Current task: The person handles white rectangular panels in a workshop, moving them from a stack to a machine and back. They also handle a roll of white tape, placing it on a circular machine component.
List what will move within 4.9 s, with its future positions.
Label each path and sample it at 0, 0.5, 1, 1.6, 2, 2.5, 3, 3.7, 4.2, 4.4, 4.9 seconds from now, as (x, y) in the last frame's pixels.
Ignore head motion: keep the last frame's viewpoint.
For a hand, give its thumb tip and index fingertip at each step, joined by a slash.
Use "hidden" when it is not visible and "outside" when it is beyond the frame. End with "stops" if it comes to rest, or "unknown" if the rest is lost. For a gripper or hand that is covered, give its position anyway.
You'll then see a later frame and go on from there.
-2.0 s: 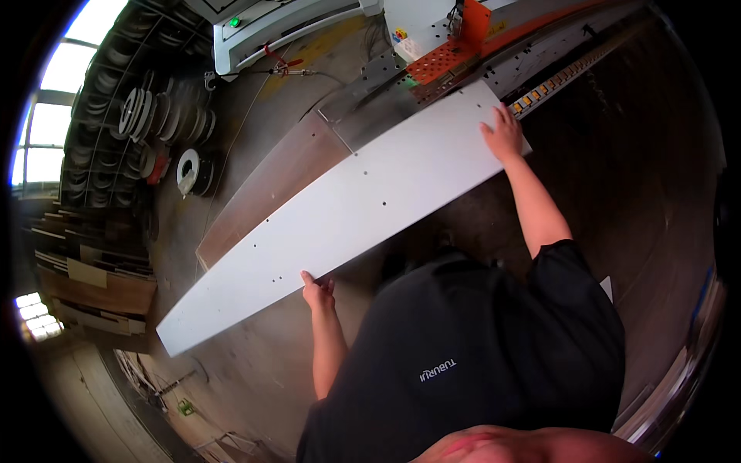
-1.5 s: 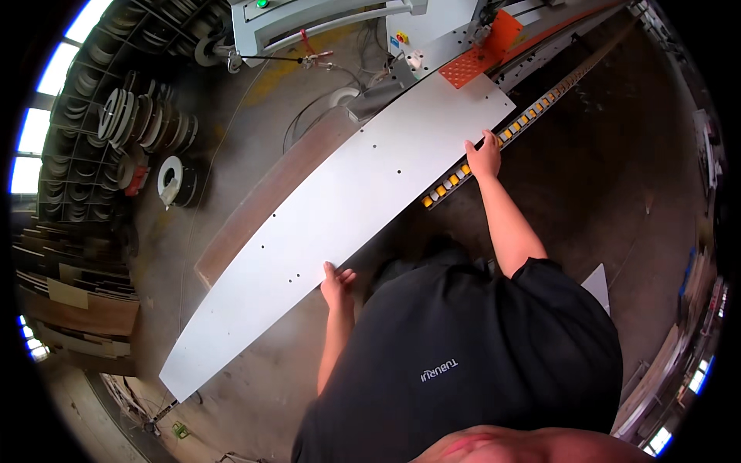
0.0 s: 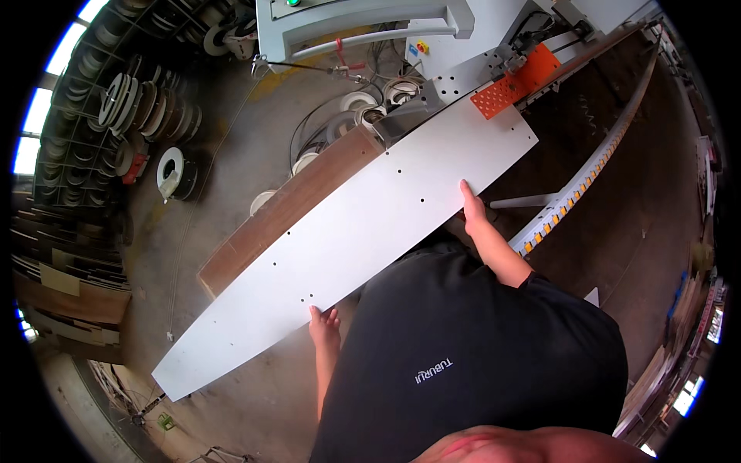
long white drilled panel: (357, 228) (362, 218) (371, 216) (371, 218) (374, 217) (389, 207) (413, 187) (366, 216) (381, 200) (399, 186) (433, 164)
left hand: (311, 306)/(324, 304) (310, 300)/(325, 300) (319, 298)/(331, 305) (319, 298)/(332, 305) (318, 296)/(334, 301) (331, 292)/(347, 298) (370, 260)/(390, 272) (314, 293)/(331, 296) (301, 303)/(317, 307) stops
right hand: (464, 182)/(459, 189) (467, 174)/(458, 188) (474, 174)/(470, 192) (476, 170)/(467, 179) (469, 174)/(459, 186) (486, 169)/(472, 182) (512, 142)/(503, 153) (425, 212)/(427, 231) (380, 248)/(384, 264) (384, 245)/(388, 261) (392, 239)/(395, 256)

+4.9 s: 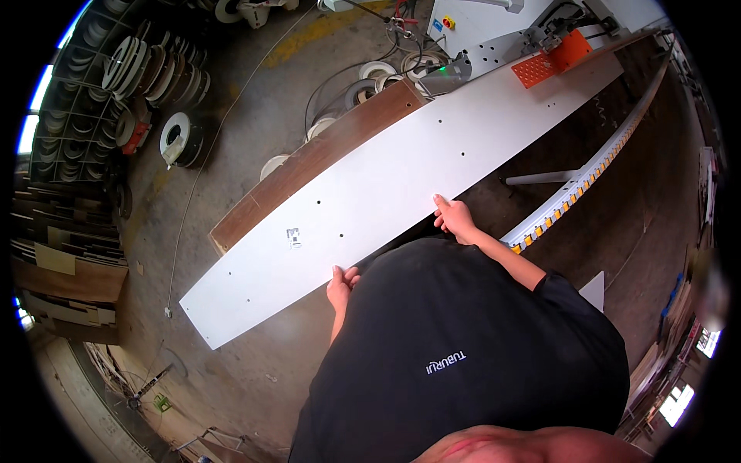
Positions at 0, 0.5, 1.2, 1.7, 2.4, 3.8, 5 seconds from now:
long white drilled panel: (480, 125) (504, 114) (523, 107) (530, 103) (562, 112) (569, 90) (599, 71)
grey support rail with yellow rollers: (604, 156) (604, 156) (604, 156) (604, 156) (604, 156) (604, 156) (623, 132)
left hand: (333, 267)/(348, 273) (331, 268)/(346, 272) (328, 271)/(339, 279) (307, 283)/(292, 272) (350, 237)/(338, 220) (484, 159)/(474, 142) (534, 227)/(533, 223)
right hand: (437, 197)/(437, 215) (431, 198)/(433, 218) (424, 203)/(427, 222) (456, 183)/(458, 204) (500, 143)/(499, 157) (534, 132)/(520, 127) (580, 96)/(568, 92)

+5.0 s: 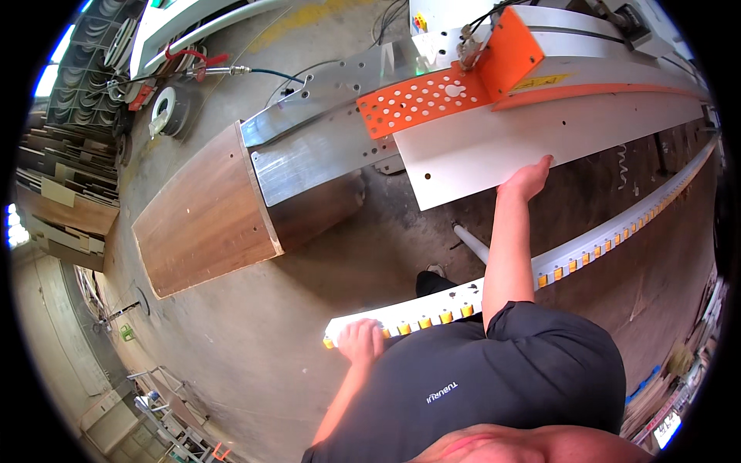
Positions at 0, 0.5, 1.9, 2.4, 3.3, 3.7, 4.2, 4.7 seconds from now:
long white drilled panel: (602, 119) (633, 124) hidden hidden hidden hidden hidden hidden
grey support rail with yellow rollers: (608, 237) (628, 233) (582, 269) (565, 310) hidden hidden hidden hidden
left hand: (376, 327)/(374, 323) (367, 309)/(366, 306) (368, 288)/(367, 263) (385, 322)/(397, 314) (366, 406)/(363, 402) (333, 441)/(337, 436) (361, 442)/(362, 439) outside
right hand: (549, 155)/(534, 142) (582, 142)/(568, 141) (385, 402)/(381, 399) (332, 402)/(327, 398) (265, 396)/(263, 388) (277, 435)/(275, 426) (287, 449)/(286, 446) outside

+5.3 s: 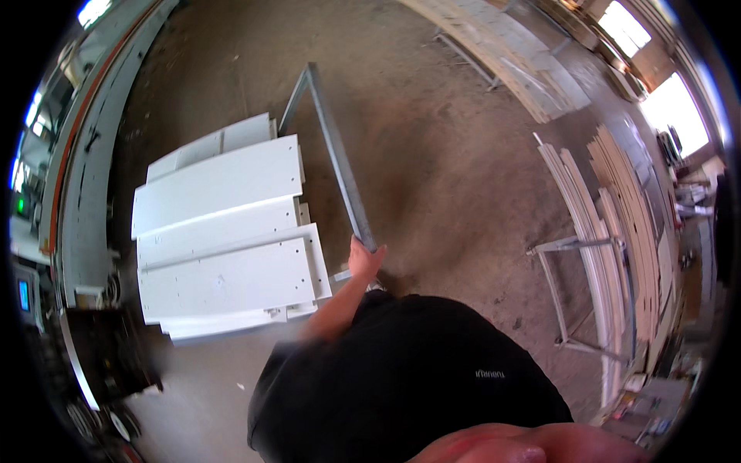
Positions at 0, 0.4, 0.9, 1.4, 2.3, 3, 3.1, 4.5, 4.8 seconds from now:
metal cart stacked with white panels: (232, 231) (229, 229) (223, 231) (219, 229) (215, 222) (233, 233) (231, 232) (192, 243) (192, 243)
left hand: (381, 252)/(354, 239) (373, 249)/(354, 242) (369, 243)/(357, 245) (365, 250)/(364, 251) (358, 263)/(350, 263) (391, 227)/(372, 225) (388, 233)/(371, 230) (246, 430)/(249, 428) (192, 426)/(195, 424)
right hand: (475, 317)/(474, 324) (457, 223)/(459, 225) (342, 142)/(321, 134) (345, 158)/(341, 154) (343, 167)/(334, 165) (334, 160)/(338, 151) (333, 163)/(338, 153) (172, 353)/(177, 353) (166, 352)/(173, 355)

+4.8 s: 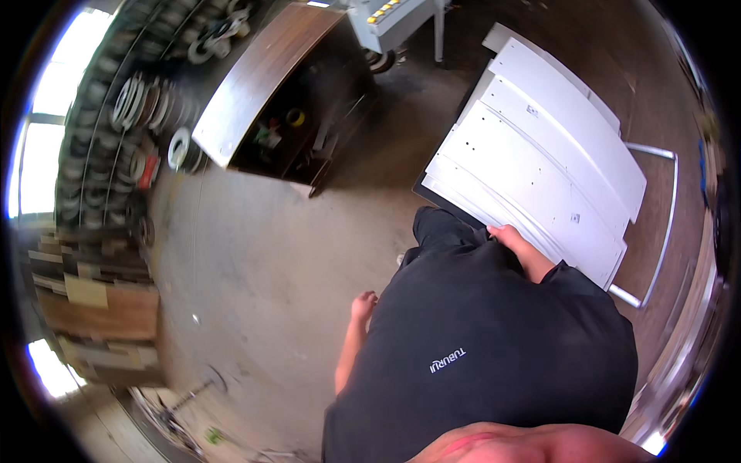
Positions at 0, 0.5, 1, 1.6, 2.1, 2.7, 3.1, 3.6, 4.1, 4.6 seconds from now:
shorter white panel: (573, 116) (573, 116) (573, 116) (573, 116) (565, 125) (529, 109) (471, 98) (410, 57) (345, 39) (339, 42)
left hand: (372, 292)/(372, 290) (323, 164)/(325, 165) (348, 85)/(349, 90) (406, 77)/(406, 81) (492, 63)/(488, 64) (447, 56)/(446, 57) (367, 17)/(370, 28) (272, 53)/(277, 62) (220, 87)/(216, 94) outside
right hand: (489, 229)/(491, 240) (439, 156)/(441, 164) (444, 179)/(447, 180) (446, 168)/(446, 173) (440, 190)/(433, 195) (493, 152)/(486, 157) (537, 130)/(531, 128) (480, 52)/(472, 54) (379, 20)/(376, 26) (384, 33)/(383, 42)

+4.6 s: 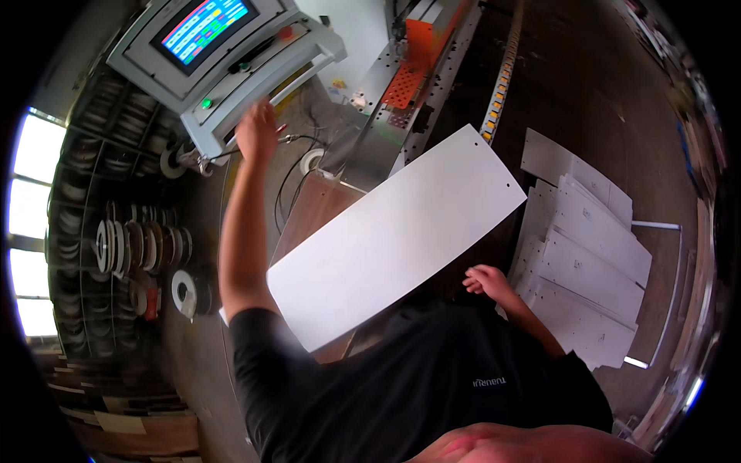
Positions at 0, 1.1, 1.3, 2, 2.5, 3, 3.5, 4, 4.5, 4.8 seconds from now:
thin metal scraper blade: hidden (489, 198) (501, 188) (490, 160) (494, 166) (490, 161) (489, 157) (490, 160) (491, 162) (505, 179)
left hand: (267, 109)/(263, 105) (488, 221)/(486, 224) (491, 226)/(481, 218) (451, 223)/(447, 222) stops
right hand: (472, 271)/(467, 276) (494, 219)/(486, 214) (506, 196)/(499, 196) (496, 158)/(494, 157) (499, 160)/(496, 160) (497, 158)/(495, 158) (496, 156)/(494, 156) (497, 157)/(495, 157) (499, 160)/(496, 160) (512, 174)/(510, 177)

